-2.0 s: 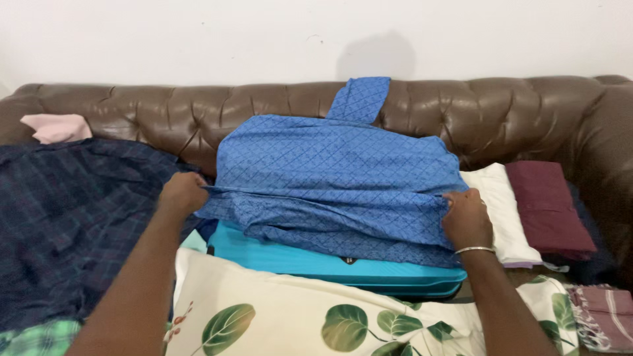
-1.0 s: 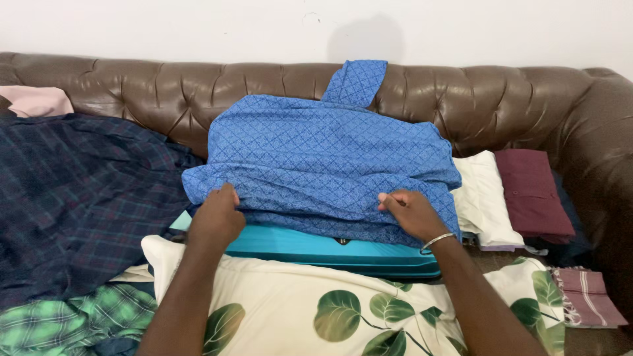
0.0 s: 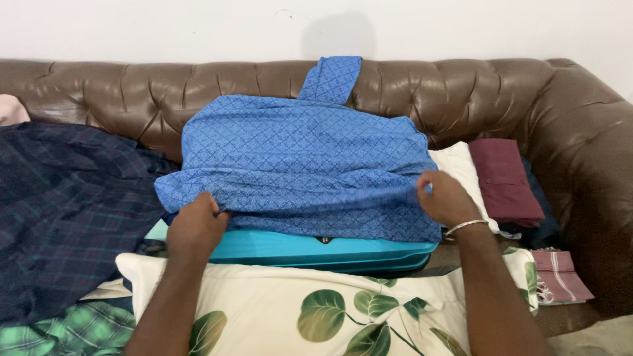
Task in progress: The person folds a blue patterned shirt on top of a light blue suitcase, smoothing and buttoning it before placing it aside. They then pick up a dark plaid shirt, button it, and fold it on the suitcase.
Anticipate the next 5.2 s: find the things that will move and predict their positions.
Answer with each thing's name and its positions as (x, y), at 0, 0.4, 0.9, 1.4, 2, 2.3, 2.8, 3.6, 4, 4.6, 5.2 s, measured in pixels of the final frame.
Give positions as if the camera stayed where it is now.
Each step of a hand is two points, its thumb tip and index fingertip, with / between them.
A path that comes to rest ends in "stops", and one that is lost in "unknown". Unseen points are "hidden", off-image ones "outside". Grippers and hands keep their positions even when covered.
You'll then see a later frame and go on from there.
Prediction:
blue patterned shirt: (302, 166) (304, 172) (305, 175) (307, 172) (310, 174) (309, 176) (313, 172) (306, 172) (303, 169) (300, 170) (288, 141)
left hand: (227, 216)/(212, 213) (213, 204)/(206, 198) (211, 203)/(198, 213) (221, 210)/(212, 214) (208, 176)/(209, 177) (224, 172)/(215, 154) (261, 210)/(231, 190) (218, 208)/(200, 196) (225, 206)/(192, 188) (225, 206)/(192, 187) (203, 178)/(181, 152)
right hand: (419, 184)/(420, 184) (438, 151)/(438, 148) (427, 134)/(422, 132) (426, 193)/(424, 193) (425, 173)/(417, 187) (412, 194)/(423, 196) (425, 191)/(428, 189) (359, 220)/(351, 192) (396, 215)/(388, 191) (389, 244)/(385, 231) (422, 158)/(417, 148)

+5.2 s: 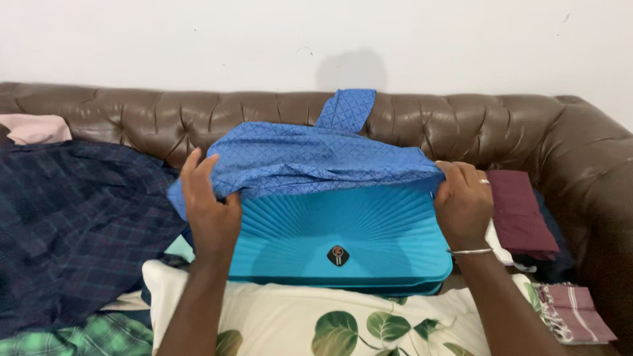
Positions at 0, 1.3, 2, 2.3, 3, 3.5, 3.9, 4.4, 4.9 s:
blue patterned shirt: (312, 160) (328, 195) (328, 201) (330, 205) (331, 204) (329, 198) (319, 196) (330, 188) (321, 188)
left hand: (230, 191)/(213, 166) (235, 200)/(230, 189) (296, 240)/(266, 202) (295, 242)/(263, 204) (181, 223)/(171, 253) (182, 212)/(168, 212) (261, 224)/(253, 220) (299, 244)/(296, 238) (254, 243)/(266, 225)
right hand: (438, 182)/(433, 173) (417, 207)/(413, 202) (380, 233)/(388, 211) (383, 234)/(396, 210) (340, 246)/(344, 220) (337, 248)/(345, 218) (365, 269)/(359, 246) (372, 268)/(370, 247) (443, 249)/(430, 237)

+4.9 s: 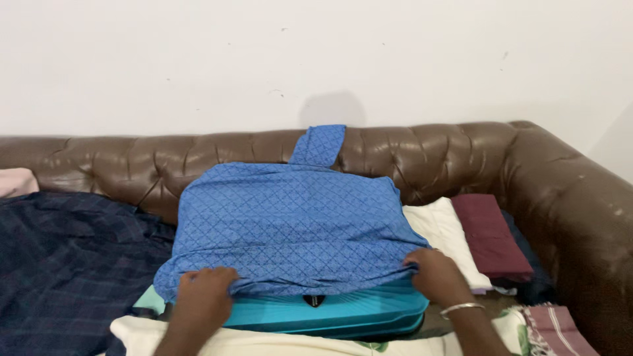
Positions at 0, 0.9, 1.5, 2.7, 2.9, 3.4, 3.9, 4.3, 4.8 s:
blue patterned shirt: (292, 227) (294, 219) (292, 214) (293, 215) (301, 217) (287, 223) (295, 219) (293, 214) (301, 214)
left hand: (225, 293)/(237, 272) (221, 214)/(210, 217) (231, 206)/(221, 205) (175, 241)/(155, 241) (148, 247)/(156, 259) (139, 253)/(138, 269) (194, 229)/(188, 228) (237, 220)/(229, 214) (297, 249)/(294, 223)
right hand: (419, 276)/(406, 265) (398, 214)/(405, 215) (409, 218)/(410, 220) (396, 216)/(424, 219) (420, 217)/(430, 243) (412, 224)/(418, 235) (415, 218)/(422, 209) (323, 247)/(326, 223) (301, 252)/(302, 229)

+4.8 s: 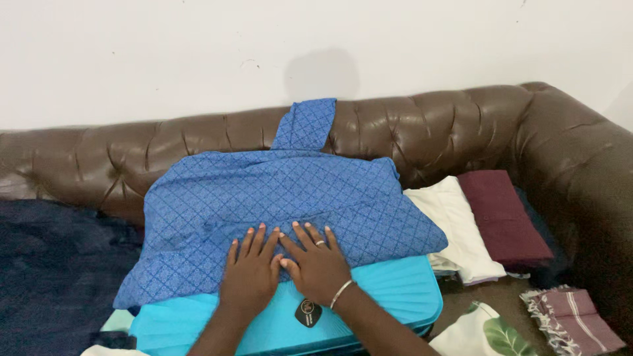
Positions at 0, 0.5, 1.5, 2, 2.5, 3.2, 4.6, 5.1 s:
blue patterned shirt: (282, 216) (283, 222) (261, 218) (270, 217) (274, 242) (278, 240) (255, 245) (259, 244)
left hand: (279, 257)/(274, 227) (192, 249)/(158, 229) (234, 265)/(239, 255) (160, 289)/(178, 260) (197, 331)/(205, 285) (267, 265)/(255, 230) (271, 248)/(243, 231) (271, 250)/(244, 233)
right hand: (284, 262)/(284, 234) (381, 224)/(396, 204) (333, 255)/(316, 232) (380, 248)/(357, 232) (352, 271)/(357, 249) (336, 259)/(353, 227) (287, 162)/(285, 147) (270, 117)/(284, 108)

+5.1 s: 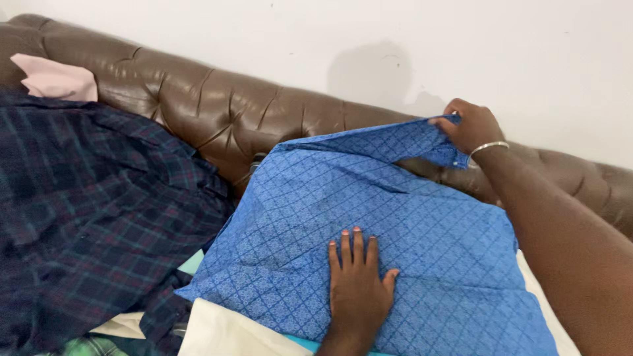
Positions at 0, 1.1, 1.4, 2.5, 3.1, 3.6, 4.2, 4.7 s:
blue patterned shirt: (371, 252) (379, 252) (377, 245) (374, 251) (389, 248) (393, 241) (401, 260) (418, 273)
left hand: (396, 270)/(369, 236) (285, 130)/(285, 127) (274, 121)/(265, 125) (258, 170)/(260, 150) (366, 150)/(341, 146) (375, 146)/(371, 138) (383, 230)/(393, 211) (365, 253)/(379, 248)
right hand: (431, 123)/(448, 120) (491, 96)/(500, 81) (519, 110)/(526, 103) (522, 241)/(517, 213) (432, 206)/(444, 181) (436, 205)/(446, 185) (466, 208)/(464, 193) (479, 217)/(491, 214)

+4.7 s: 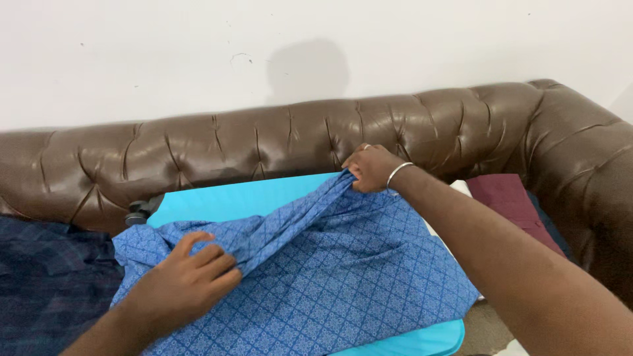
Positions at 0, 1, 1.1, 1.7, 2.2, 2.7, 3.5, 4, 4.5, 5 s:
blue patterned shirt: (302, 272) (294, 244) (293, 246) (281, 277) (275, 275) (278, 284) (280, 275) (278, 278) (275, 281) (270, 285)
left hand: (220, 286)/(232, 275) (202, 147)/(204, 137) (207, 152)/(204, 144) (200, 262)/(198, 247) (198, 268)/(193, 262) (250, 239)/(257, 214) (290, 243)/(265, 210) (175, 225)/(174, 213) (161, 248)/(156, 239) (130, 236)/(128, 233)
right hand: (356, 186)/(365, 179) (392, 152)/(403, 153) (399, 152)/(403, 155) (417, 225)/(412, 212) (428, 216)/(424, 208) (331, 222)/(333, 201) (369, 207)/(386, 197) (299, 247)/(308, 218) (190, 275)/(204, 246) (183, 285)/(181, 276)

